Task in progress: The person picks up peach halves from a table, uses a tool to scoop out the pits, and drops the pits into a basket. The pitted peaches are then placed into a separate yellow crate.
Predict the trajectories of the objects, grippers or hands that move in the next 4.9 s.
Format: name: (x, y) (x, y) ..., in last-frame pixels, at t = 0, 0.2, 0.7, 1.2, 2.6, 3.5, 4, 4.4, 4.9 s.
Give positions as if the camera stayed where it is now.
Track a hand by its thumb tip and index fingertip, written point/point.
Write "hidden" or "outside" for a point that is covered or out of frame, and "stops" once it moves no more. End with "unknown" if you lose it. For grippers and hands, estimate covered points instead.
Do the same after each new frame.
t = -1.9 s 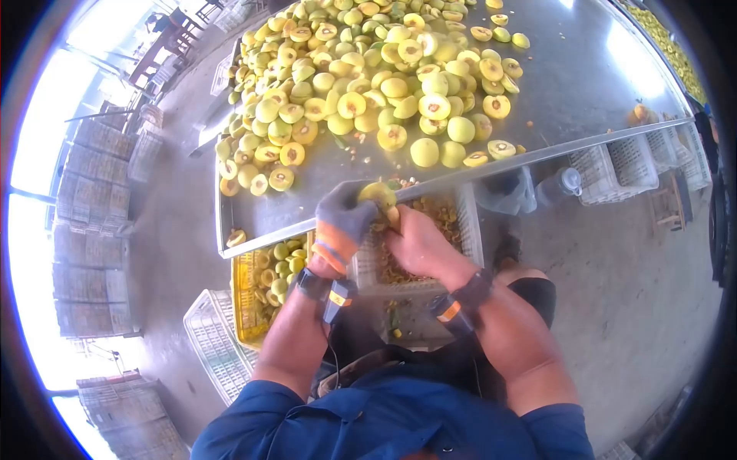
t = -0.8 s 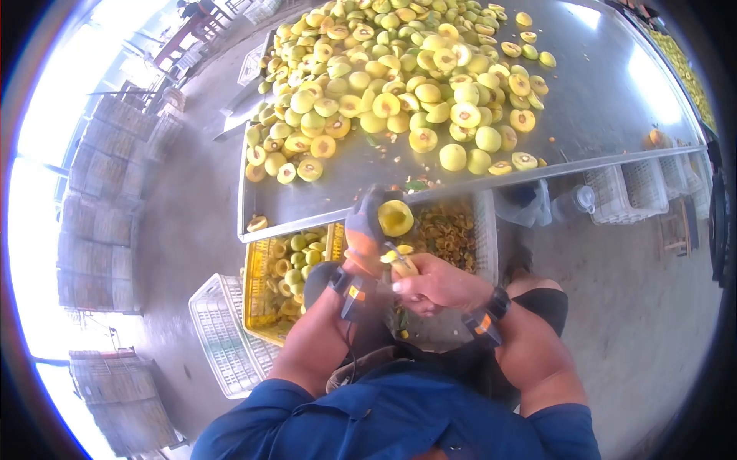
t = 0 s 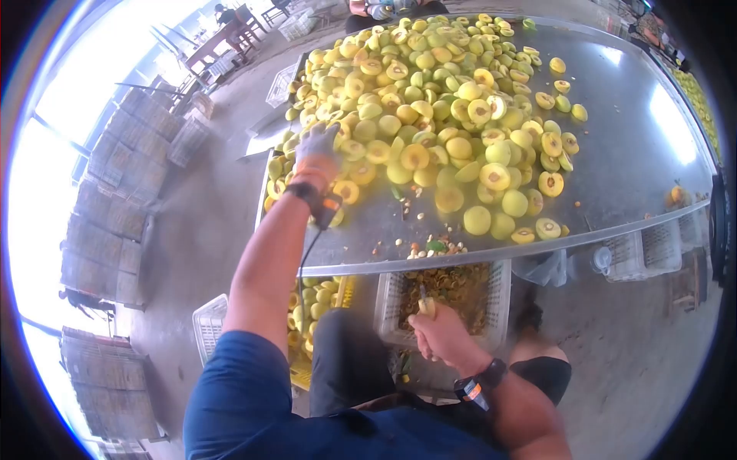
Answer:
wooden-handled pitting tool: (426, 304) (427, 296) (430, 295) (436, 303) (426, 313) (421, 320) (417, 289) (434, 293) (441, 291)
peach half: hidden (340, 133) (406, 268) (420, 281) (424, 290) hidden hidden hidden hidden
peach half: (331, 215) (331, 215) (331, 215) (331, 215) (331, 215) (331, 215) (368, 237) (421, 267) (434, 269)
left hand: (333, 149)/(335, 127) (341, 147)/(340, 126) (423, 276)/(421, 254) (430, 276)/(437, 255) (433, 289)/(433, 274) (311, 232)/(300, 219) (368, 245)/(364, 222) (418, 277)/(407, 257) (432, 285)/(421, 265)
right hand: (411, 318)/(418, 328) (413, 310)/(419, 319) (418, 312)/(416, 310) (423, 323)/(426, 327) (414, 334)/(422, 339) (410, 333)/(418, 341) (410, 304)/(413, 300) (421, 306)/(421, 303) (429, 304)/(426, 298)

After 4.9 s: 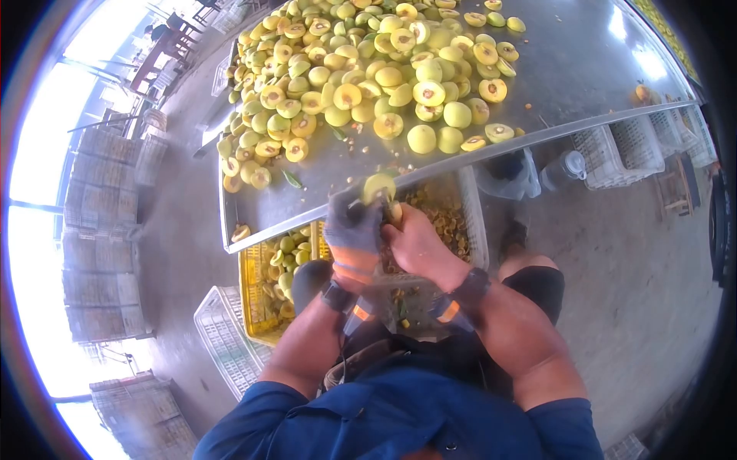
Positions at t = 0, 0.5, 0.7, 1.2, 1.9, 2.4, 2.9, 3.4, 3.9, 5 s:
wooden-handled pitting tool: (393, 210) (380, 230) (384, 232) (382, 242) (380, 238) (371, 222) (384, 218) (383, 228) (383, 227) (384, 237)
peach half: (379, 189) (371, 207) (380, 210) (379, 213) hidden hidden hidden hidden hidden hidden
peach half: (260, 178) (260, 178) (260, 178) (260, 178) (260, 178) (301, 178) (365, 202) (368, 213) (367, 217) (376, 224)
left hand: (379, 205)/(364, 187) (365, 199)/(363, 190) (372, 197)/(372, 192) (381, 207)/(382, 200) (250, 187)/(240, 181) (304, 183)/(296, 168) (367, 214)/(367, 182) (366, 215)/(370, 199) (368, 213)/(363, 196) (366, 202)/(366, 206)
right hand: (381, 225)/(380, 222) (375, 251)/(373, 257) (374, 248)/(375, 254) (374, 265)/(385, 271) (372, 254)/(383, 262) (364, 238)/(372, 232) (385, 231)/(393, 223) (374, 246)/(371, 240) (381, 243)/(388, 233) (380, 256)/(381, 251)

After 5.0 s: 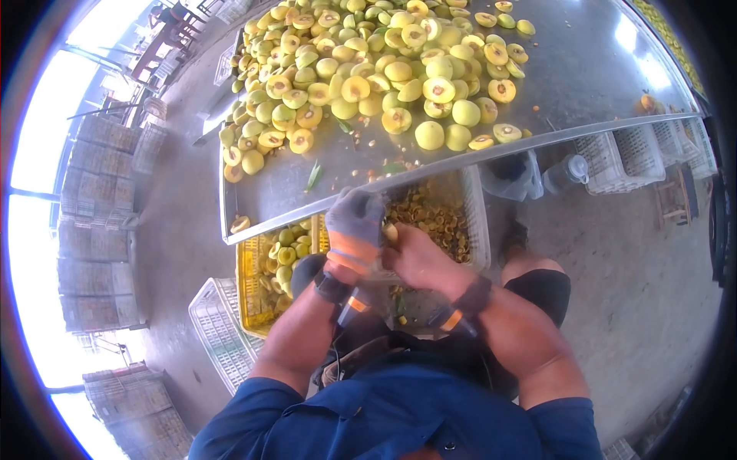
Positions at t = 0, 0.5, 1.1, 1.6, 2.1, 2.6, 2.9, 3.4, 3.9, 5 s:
wooden-handled pitting tool: (390, 232) (390, 230) (394, 235) (392, 241) (388, 239) (384, 241) (385, 236) (388, 229) (392, 207) (400, 214)
peach half: (383, 219) (381, 212) (391, 219) (390, 220) (392, 218) (381, 209) (328, 223) hidden hidden hidden
peach half: hidden hidden hidden hidden hidden hidden hidden hidden (357, 113) (386, 190)
left hand: (374, 196)/(374, 200) (371, 196)/(372, 192) (379, 195)/(377, 196) (387, 198)/(392, 192) (388, 192)/(395, 187) (385, 203)/(385, 182) (322, 214)/(326, 195) (299, 146)/(287, 127) (355, 117)/(349, 101) (388, 197)/(382, 175)
right hand: (386, 251)/(386, 246) (382, 250)/(376, 245) (385, 251)/(381, 250) (383, 260)/(394, 271) (377, 262)/(393, 271) (376, 263)/(390, 270) (378, 256)/(393, 263) (379, 248)/(384, 251) (385, 222)/(387, 221) (395, 230)/(393, 233)

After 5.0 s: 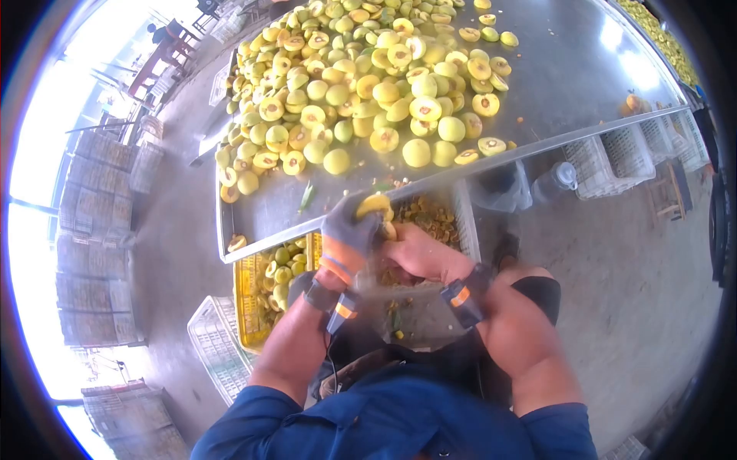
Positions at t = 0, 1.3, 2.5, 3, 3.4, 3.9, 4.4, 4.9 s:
wooden-handled pitting tool: (388, 230) (382, 247) (392, 239) (386, 241) (385, 234) (372, 253) (391, 259) (390, 235)
peach half: (336, 161) (336, 161) (368, 228) (370, 230) (371, 219) (370, 231) (289, 257) hidden
left hand: (376, 214)/(370, 193) (261, 252)/(252, 244) (379, 223)/(385, 209) (374, 230)/(374, 204) (371, 220)/(367, 198) (373, 215)/(379, 212) (280, 239)/(283, 234) (343, 171)/(338, 161)
right hand: (384, 246)/(383, 249) (373, 266)/(382, 275) (387, 254)/(393, 246) (380, 258)/(382, 253) (377, 249)/(377, 251) (364, 274)/(376, 281) (381, 275)/(397, 284) (381, 252)/(386, 259)

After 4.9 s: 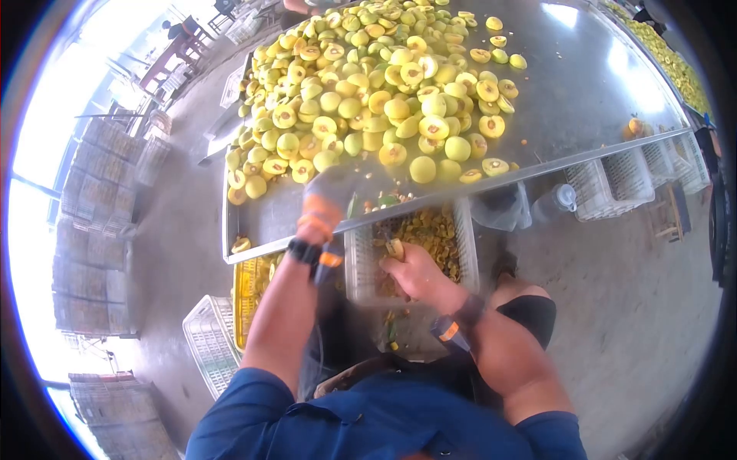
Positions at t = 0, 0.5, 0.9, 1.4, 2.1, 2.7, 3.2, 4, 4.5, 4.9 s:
wooden-handled pitting tool: (394, 247) (416, 214) (415, 225) (399, 243) (391, 262) (395, 268) (438, 222) (412, 229) (402, 240) (395, 243)
peach half: (393, 155) (396, 174) (402, 208) (388, 225) (398, 243) hidden hidden hidden hidden hidden
peach half: (423, 169) (423, 169) (423, 169) (423, 169) (423, 169) (423, 169) (413, 183) (394, 211) (389, 226) (388, 225)
left hand: (352, 183)/(347, 173) (397, 175)/(392, 167) (398, 215)/(390, 199) (384, 219)/(379, 201) (400, 226)/(403, 215) (267, 249)/(260, 243) (430, 168)/(420, 156) (379, 209)/(394, 188) (382, 214)/(393, 210) (378, 217)/(382, 205)
right hand: (384, 263)/(388, 270) (410, 227)/(417, 222) (412, 238)/(419, 232) (392, 259)/(389, 266) (380, 282)/(394, 290) (387, 283)/(393, 288) (421, 234)/(419, 236) (404, 243)/(407, 239) (398, 254)/(402, 245) (389, 259)/(389, 252)

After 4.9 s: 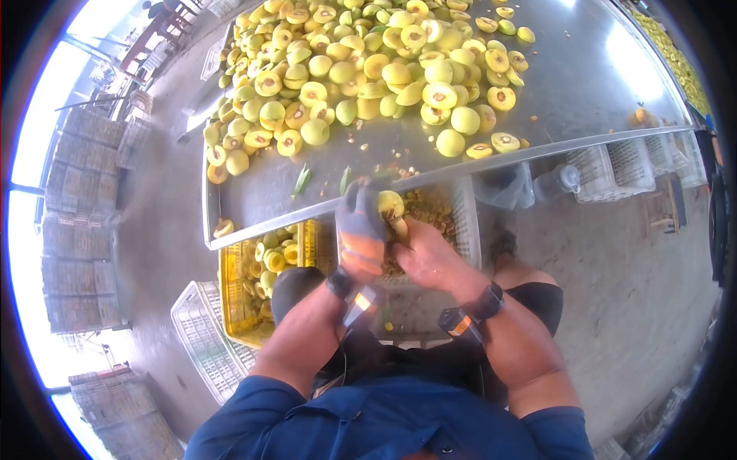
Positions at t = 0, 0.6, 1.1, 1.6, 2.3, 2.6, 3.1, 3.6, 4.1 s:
wooden-handled pitting tool: (398, 227) (384, 247) (407, 250) (478, 203) (414, 221) (414, 221) (401, 229) (400, 255) (396, 249)
peach half: (450, 143) (450, 143) (450, 143) (430, 160) (391, 194) (389, 197) (381, 208) (394, 217) (357, 223)
left hand: (379, 196)/(383, 182) (374, 195)/(377, 178) (257, 223)/(251, 215) (470, 151)/(448, 128) (382, 203)/(394, 178) (376, 209)/(389, 182) (396, 211)/(394, 181) (405, 210)/(404, 192) (354, 208)/(356, 202)
right hand: (392, 245)/(392, 236) (380, 274)/(392, 280) (394, 270)/(403, 275) (455, 211)/(454, 211) (400, 246)/(404, 248) (401, 243)/(402, 248) (391, 243)/(398, 246) (389, 275)/(401, 284) (389, 269)/(395, 265)

